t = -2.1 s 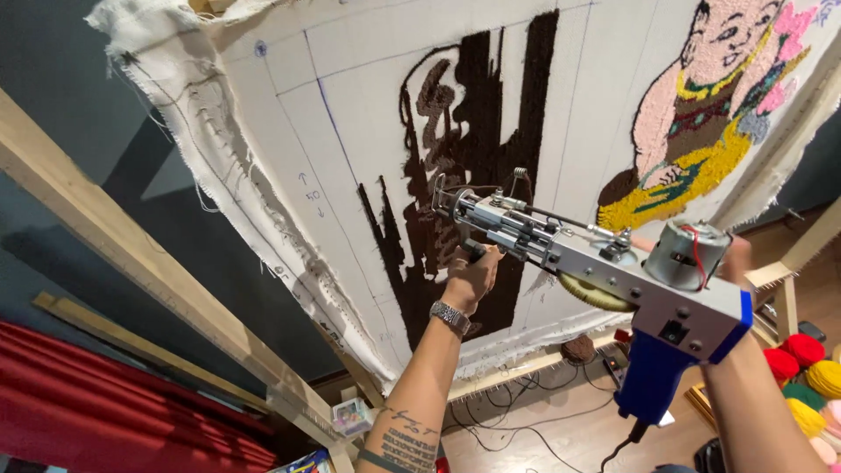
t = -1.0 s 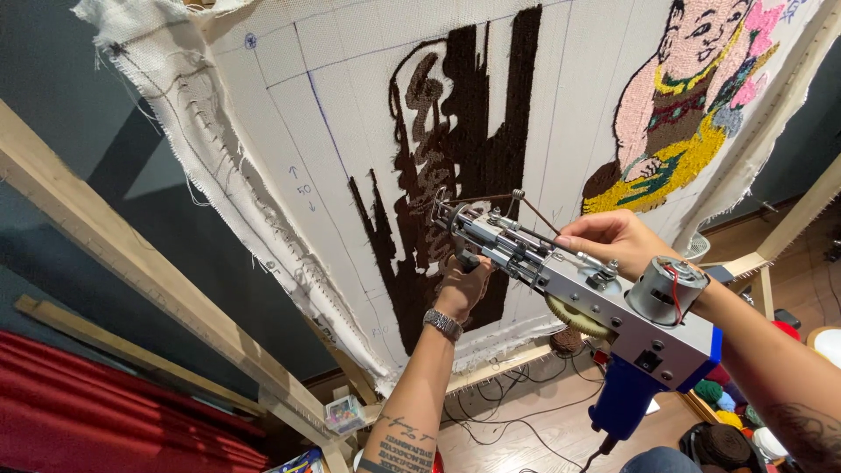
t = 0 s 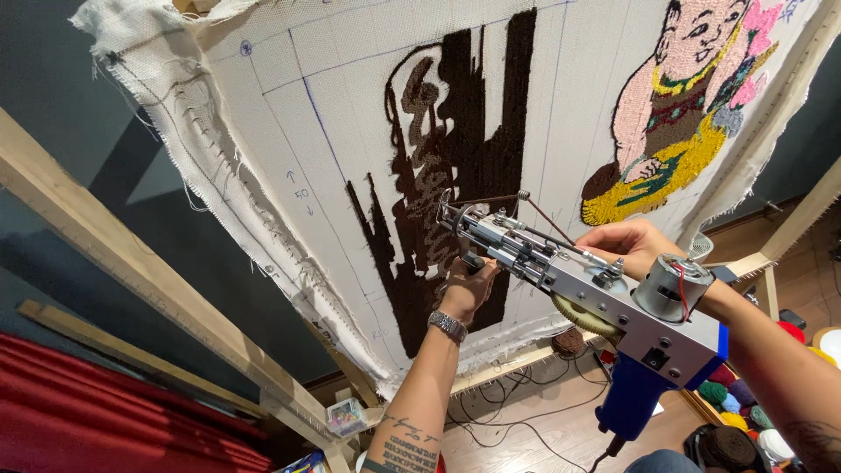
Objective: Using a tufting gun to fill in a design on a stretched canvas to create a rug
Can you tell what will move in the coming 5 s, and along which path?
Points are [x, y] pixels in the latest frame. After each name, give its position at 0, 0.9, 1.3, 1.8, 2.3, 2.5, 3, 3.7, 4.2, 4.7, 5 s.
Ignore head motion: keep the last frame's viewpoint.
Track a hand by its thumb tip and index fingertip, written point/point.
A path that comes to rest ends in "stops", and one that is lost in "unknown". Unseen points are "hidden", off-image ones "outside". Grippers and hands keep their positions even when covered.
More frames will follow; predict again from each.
silver and blue tufting gun: [605, 307] [595, 186] [575, 153] [564, 143] [544, 137] [522, 160] [556, 131] [559, 144] [555, 135] [514, 140] [514, 137]
left hand: [500, 264]/[498, 281] [481, 189]/[469, 219] [461, 152]/[433, 174] [455, 149]/[426, 169] [442, 146]/[434, 168] [432, 144]/[431, 165] [448, 143]/[423, 167] [449, 147]/[422, 171] [448, 143]/[425, 167] [426, 141]/[421, 162] [410, 134]/[405, 155]
right hand: [583, 253]/[573, 250] [603, 236]/[584, 241] [562, 225]/[553, 213] [545, 212]/[540, 204] [525, 204]/[525, 196] [522, 207]/[527, 199] [540, 200]/[532, 193] [541, 213]/[534, 206] [536, 203]/[531, 195] [496, 201]/[499, 206] [488, 194]/[491, 203]

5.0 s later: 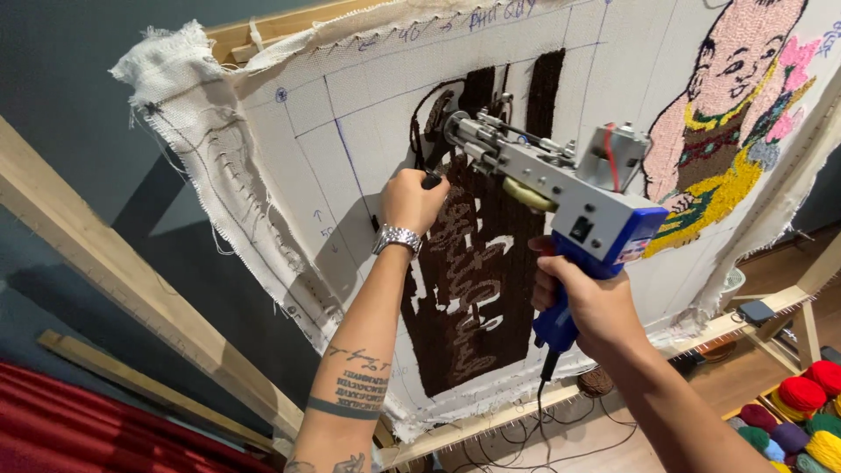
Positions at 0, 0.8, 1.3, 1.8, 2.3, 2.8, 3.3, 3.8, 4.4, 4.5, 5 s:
silver and blue tufting gun: [559, 191] [565, 185] [553, 203] [563, 185] [573, 183] [580, 180] [633, 213] [697, 263] [691, 309] [682, 314] [687, 318]
left hand: [441, 181]/[435, 203] [438, 174]/[434, 193] [445, 177]/[442, 202] [444, 173]/[439, 195] [448, 168]/[440, 192] [453, 164]/[449, 187] [490, 172]/[475, 180] [463, 138]/[451, 95] [466, 158]/[444, 128] [462, 154]/[450, 150] [455, 144]/[453, 144]
right hand: [535, 258]/[540, 267] [533, 253]/[528, 241] [533, 259]/[543, 289] [541, 253]/[538, 246] [546, 250]/[543, 241] [553, 243]/[551, 241] [620, 286]/[602, 265] [695, 343]/[669, 313] [711, 390]/[688, 357] [706, 392]/[676, 357] [714, 400]/[703, 378]

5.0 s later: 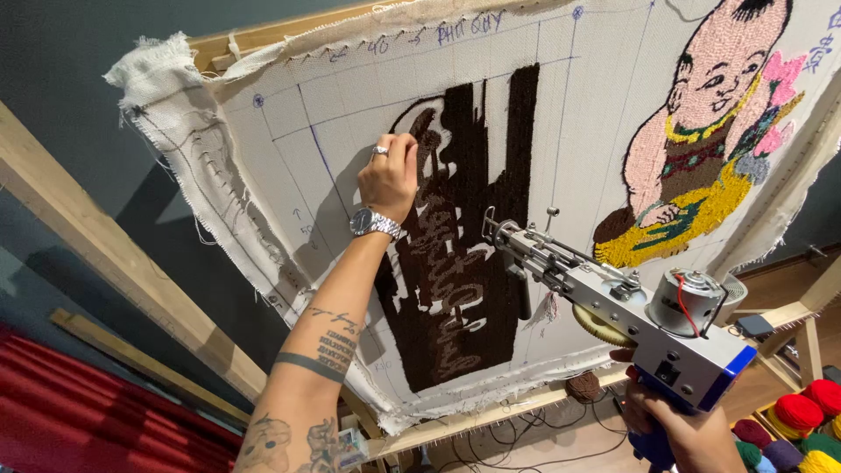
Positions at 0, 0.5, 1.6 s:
silver and blue tufting gun: [623, 318] [623, 331] [538, 377]
left hand: [414, 147]/[413, 147] [423, 147]/[416, 143] [464, 374]/[461, 382]
right hand: [638, 394]/[633, 374] [635, 402]/[627, 378] [572, 433]/[566, 425]

